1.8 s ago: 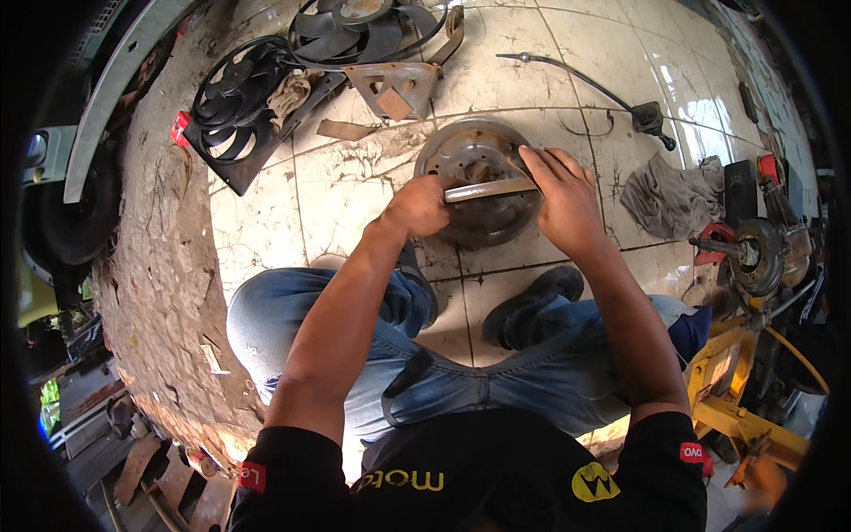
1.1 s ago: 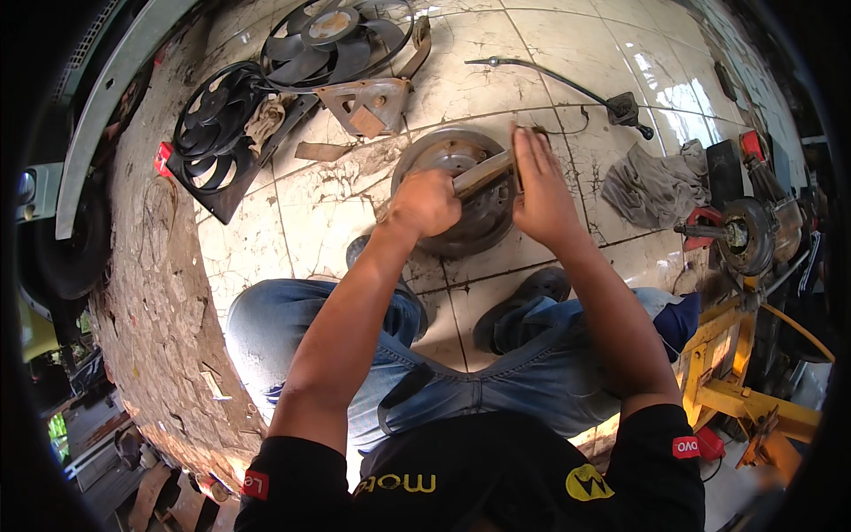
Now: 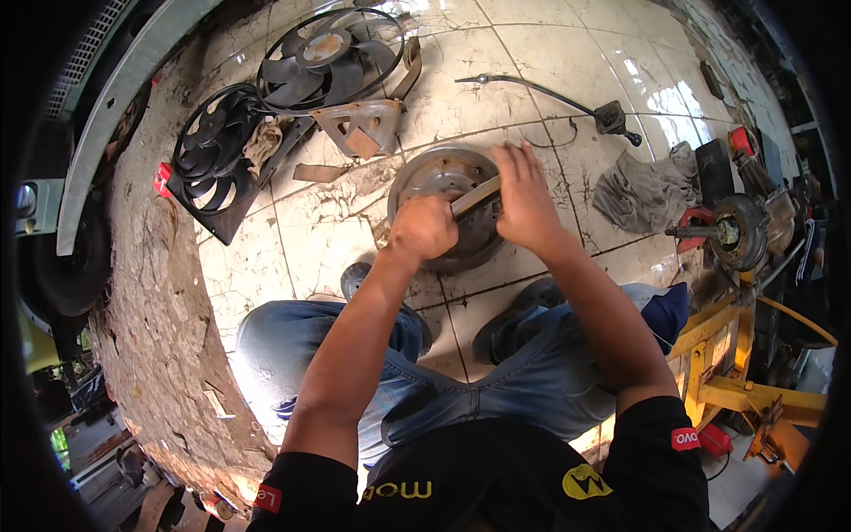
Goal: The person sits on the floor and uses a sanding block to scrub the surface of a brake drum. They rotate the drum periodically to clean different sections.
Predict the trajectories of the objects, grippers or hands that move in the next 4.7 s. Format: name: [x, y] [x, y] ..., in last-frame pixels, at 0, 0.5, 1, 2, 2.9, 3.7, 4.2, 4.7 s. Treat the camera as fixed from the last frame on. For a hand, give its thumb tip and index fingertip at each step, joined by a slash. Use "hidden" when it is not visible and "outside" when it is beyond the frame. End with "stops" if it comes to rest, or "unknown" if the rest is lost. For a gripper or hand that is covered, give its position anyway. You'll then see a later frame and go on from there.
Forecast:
small piece of sandpaper: hidden hidden hidden [493, 171] hidden [505, 154] hidden hidden
right hand: [507, 201]/[495, 148] [491, 203]/[472, 154] [504, 194]/[492, 141] [505, 193]/[490, 138] [487, 205]/[470, 150] [509, 196]/[502, 141] [483, 209]/[464, 160] [492, 203]/[471, 155]

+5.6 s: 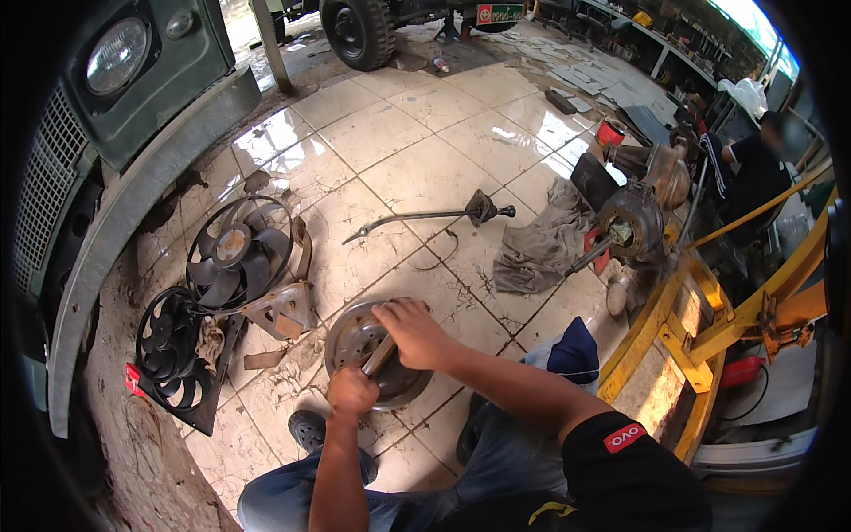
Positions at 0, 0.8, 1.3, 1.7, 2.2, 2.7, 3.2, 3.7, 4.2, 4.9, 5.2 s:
right hand: [401, 341]/[375, 307] [392, 353]/[357, 323] [392, 347]/[362, 321] [393, 348]/[361, 324] [402, 340]/[380, 306] [390, 353]/[358, 329] [399, 344]/[370, 309] [402, 343]/[375, 310] [389, 363]/[350, 340] [396, 347]/[366, 317] [391, 358]/[356, 327]

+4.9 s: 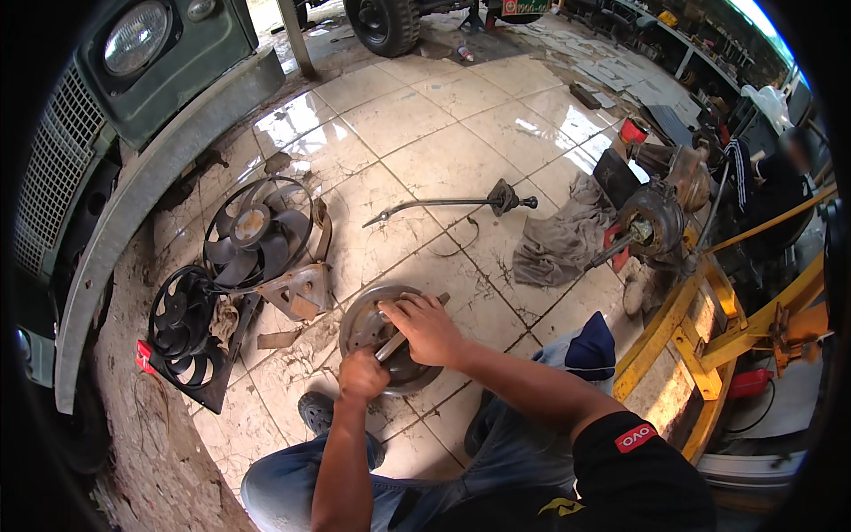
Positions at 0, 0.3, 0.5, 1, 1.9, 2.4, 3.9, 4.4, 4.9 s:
right hand: [414, 333]/[385, 301] [408, 343]/[375, 311] [423, 324]/[404, 279] [407, 344]/[380, 312] [422, 323]/[404, 288] [413, 335]/[387, 306] [414, 347]/[388, 318] [427, 328]/[413, 295] [419, 336]/[396, 304]

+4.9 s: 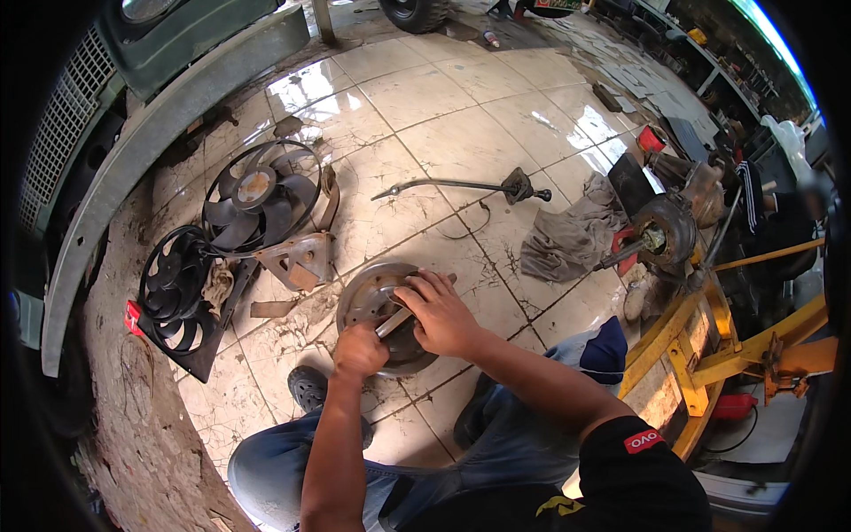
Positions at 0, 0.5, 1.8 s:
right hand: [425, 319]/[405, 282] [428, 314]/[413, 278] [431, 310]/[423, 269]

